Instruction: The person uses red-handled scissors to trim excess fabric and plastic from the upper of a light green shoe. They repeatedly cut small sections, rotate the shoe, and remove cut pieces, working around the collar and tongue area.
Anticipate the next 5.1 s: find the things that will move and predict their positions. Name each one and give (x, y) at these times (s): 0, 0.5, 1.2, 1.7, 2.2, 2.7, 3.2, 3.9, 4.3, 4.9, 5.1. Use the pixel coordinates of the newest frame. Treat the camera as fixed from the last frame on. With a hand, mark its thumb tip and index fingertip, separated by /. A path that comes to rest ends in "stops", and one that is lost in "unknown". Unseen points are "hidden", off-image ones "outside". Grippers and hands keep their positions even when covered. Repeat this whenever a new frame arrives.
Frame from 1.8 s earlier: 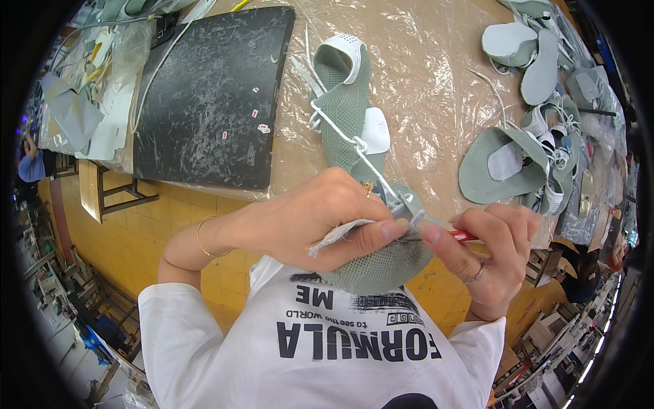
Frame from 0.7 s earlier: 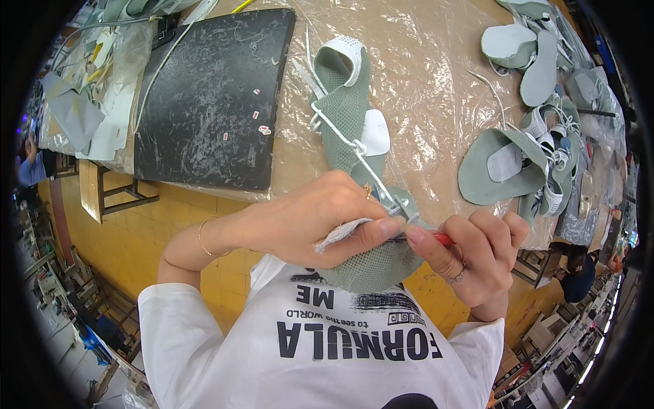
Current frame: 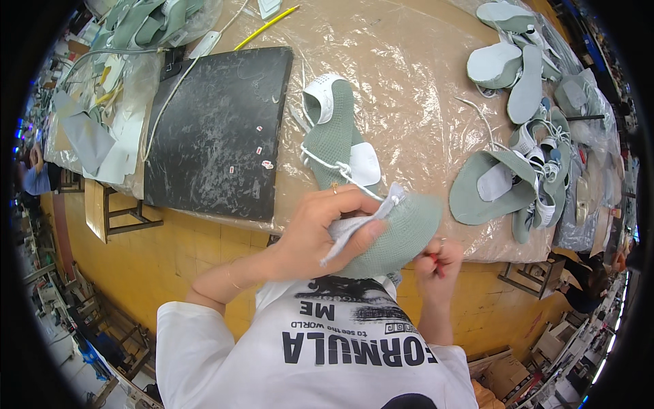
light green knit shoe upper: (393, 233) (402, 231) (398, 233) (403, 241) (402, 237) (395, 238) (371, 288) (364, 293) (360, 292) (372, 267) (385, 232)
red-handled scissors: (437, 262) (426, 272) (448, 271) (441, 265) (446, 278) (435, 267) (445, 271) (432, 269) (425, 270) (445, 241) (456, 253)
left hand: (380, 229)/(376, 218) (385, 243)/(372, 245) (372, 236)/(364, 243) (384, 265)/(374, 262) (381, 256)/(380, 256) (378, 244)/(378, 257) (399, 263)/(365, 282) (403, 269)/(378, 285) (401, 265)/(372, 282) (398, 227)/(377, 253) (384, 202)/(386, 220)
right hand: (408, 269)/(411, 257) (387, 258)/(389, 226) (402, 249)/(398, 240) (406, 259)/(402, 244) (404, 261)/(398, 238) (393, 254)/(388, 240) (432, 272)/(438, 244) (418, 278)/(398, 268) (418, 276)/(392, 265) (430, 259)/(451, 222) (420, 273)/(430, 235)

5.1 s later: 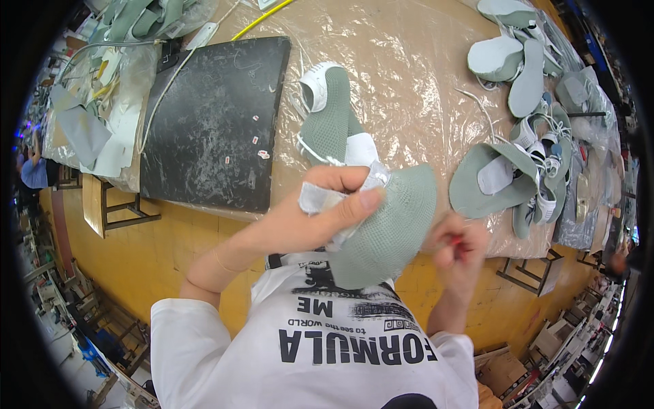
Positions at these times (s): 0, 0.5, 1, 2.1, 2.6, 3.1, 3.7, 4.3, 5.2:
light green knit shoe upper: (383, 223) (399, 226) (398, 233) (365, 273) (361, 275) (376, 199) (400, 202) (394, 204) (373, 284)
red-handled scissors: (457, 245) (441, 254) (456, 271) (443, 252) (432, 253) (509, 217) (464, 235) (452, 239) (451, 263)
left hand: (382, 191)/(384, 211) (394, 230)/(392, 233) (376, 236)/(367, 251) (403, 244)/(365, 267) (402, 247)/(381, 267) (372, 150)/(385, 172) (390, 210)/(387, 229) (372, 211)/(377, 241) (415, 261)/(365, 280)
right hand: (419, 265)/(429, 227) (406, 244)/(399, 216) (406, 253)/(405, 229) (426, 259)/(412, 244) (423, 267)/(404, 243) (461, 230)/(488, 190) (408, 226)/(410, 192) (400, 236)/(410, 204) (436, 274)/(419, 253)

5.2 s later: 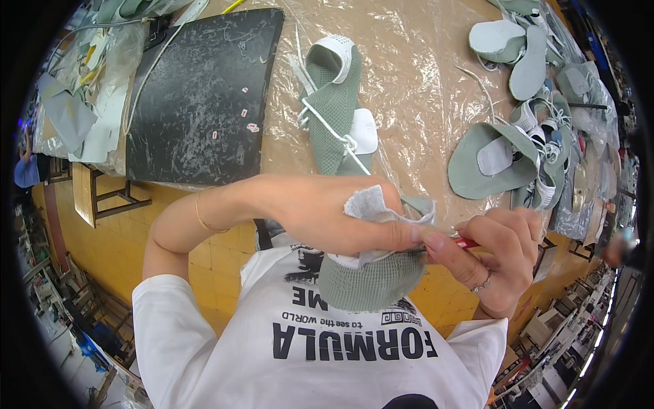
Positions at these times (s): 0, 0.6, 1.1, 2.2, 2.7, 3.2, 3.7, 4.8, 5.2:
light green knit shoe upper: (373, 266) (395, 233) (401, 221) (378, 241) (395, 216) (465, 117) (454, 103) (360, 61) (364, 56)
red-handled scissors: (458, 243) (476, 205) (471, 210) (451, 225) (480, 197) (502, 167) (501, 143) (451, 117) (448, 95)
left hand: (419, 241)/(363, 262) (446, 187)/(406, 219) (442, 186)/(418, 209) (423, 208)/(393, 225) (429, 175)/(403, 197) (477, 141)/(456, 130) (443, 103)/(432, 116) (353, 113)/(339, 74) (350, 79)/(348, 55)
right hand: (439, 255)/(425, 232) (453, 220)/(465, 178) (451, 223)/(455, 191) (436, 241)/(415, 221) (452, 214)/(452, 184) (478, 148)/(463, 150) (455, 120)/(445, 103) (363, 94)/(366, 73) (363, 96)/(367, 70)

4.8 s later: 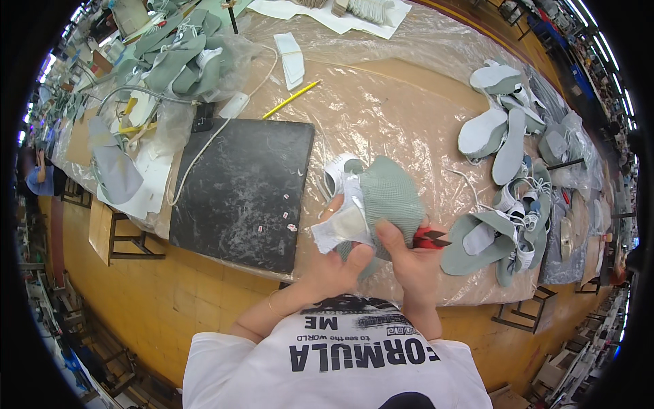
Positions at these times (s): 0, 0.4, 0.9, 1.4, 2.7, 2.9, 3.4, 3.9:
light green knit shoe upper: (378, 204) (380, 199) (374, 211) (349, 209) (374, 235) (373, 255) (361, 299) (359, 306)
red-handled scissors: (429, 239) (428, 227) (443, 217) hidden (418, 253) (409, 274) (424, 279) (424, 274)
left hand: (373, 239)/(364, 210) (372, 216)/(369, 192) (367, 253)/(369, 210) (322, 216)/(326, 198) (359, 234)/(377, 241) (362, 247)/(370, 267) (387, 276)/(367, 295) (384, 284)/(373, 299)
right hand: (379, 228)/(381, 212) (379, 230)/(382, 210) (399, 230)/(390, 205) (566, 284)/(564, 291) (378, 252)/(374, 229) (372, 272)/(371, 245) (415, 289)/(413, 261) (415, 294)/(393, 274)

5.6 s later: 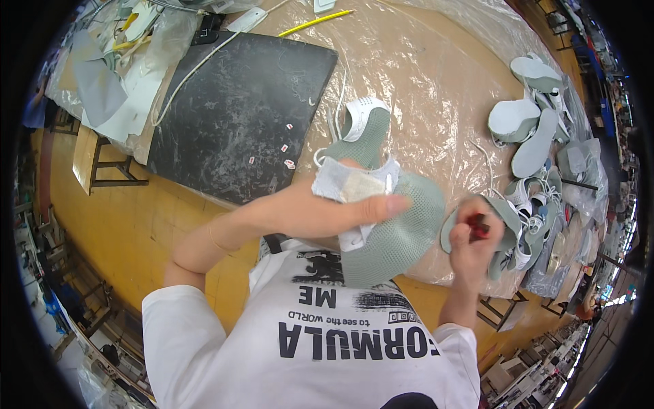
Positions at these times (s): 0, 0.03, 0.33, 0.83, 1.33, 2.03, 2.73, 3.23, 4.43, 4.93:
light green knit shoe upper: (386, 225) (390, 226) (398, 221) (412, 232) (412, 211) (411, 201) (388, 246) (378, 277) (375, 279) (373, 280)
red-handled scissors: (477, 227) (468, 226) (449, 245) (488, 257) (478, 249) (455, 245) (465, 272) (447, 261) (446, 263) (438, 265)
left hand: (409, 210)/(397, 218) (408, 215)/(400, 216) (407, 230)/(397, 233) (394, 253)/(401, 256) (395, 230)/(403, 195) (386, 186)/(392, 172) (407, 210)/(384, 237) (419, 244)/(344, 264) (411, 250)/(380, 267) (416, 247)/(378, 269)
right hand: (446, 225)/(455, 200) (445, 228)/(448, 204) (398, 242)/(398, 211) (424, 256)/(425, 224) (434, 229)/(432, 195) (409, 236)/(419, 193) (429, 300)/(447, 248) (435, 267)/(439, 246) (432, 276)/(424, 257) (426, 270)/(416, 258)

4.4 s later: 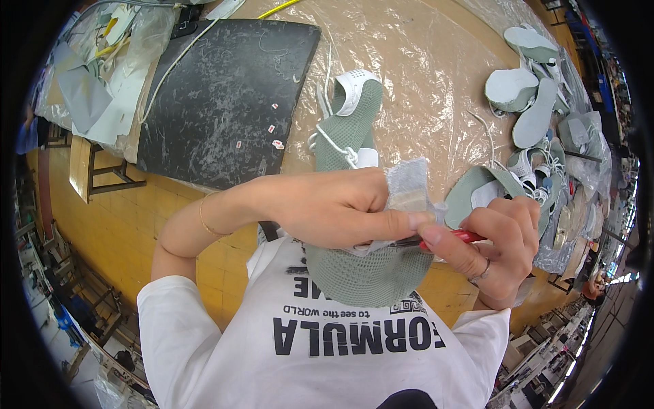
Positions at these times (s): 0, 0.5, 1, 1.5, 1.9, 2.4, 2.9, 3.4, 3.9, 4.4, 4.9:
light green knit shoe upper: (373, 260) (370, 261) (369, 258) (401, 190) (392, 141) (398, 149) (402, 135) (406, 126) (388, 181) (350, 244) (348, 247)
red-handled scissors: (450, 238) (441, 240) (445, 237) (542, 211) (447, 199) (490, 195) (482, 159) (468, 199) (458, 210) (459, 215) (456, 217)
left hand: (410, 225)/(378, 246) (415, 221)/(376, 248) (411, 225)/(383, 245) (414, 155)/(399, 176) (387, 172)/(389, 153) (397, 192)/(396, 167) (379, 165)/(378, 140) (387, 156)/(403, 149) (387, 148)/(346, 190) (413, 202)/(338, 228) (415, 208)/(340, 231)
right hand: (435, 253)/(424, 232) (428, 247)/(415, 233) (437, 242)/(418, 229) (490, 228)/(520, 193) (394, 184)/(394, 165) (437, 169)/(435, 150) (441, 139)/(429, 119) (418, 184)/(423, 150) (418, 220)/(437, 183) (436, 223)/(440, 197) (446, 222)/(428, 198)

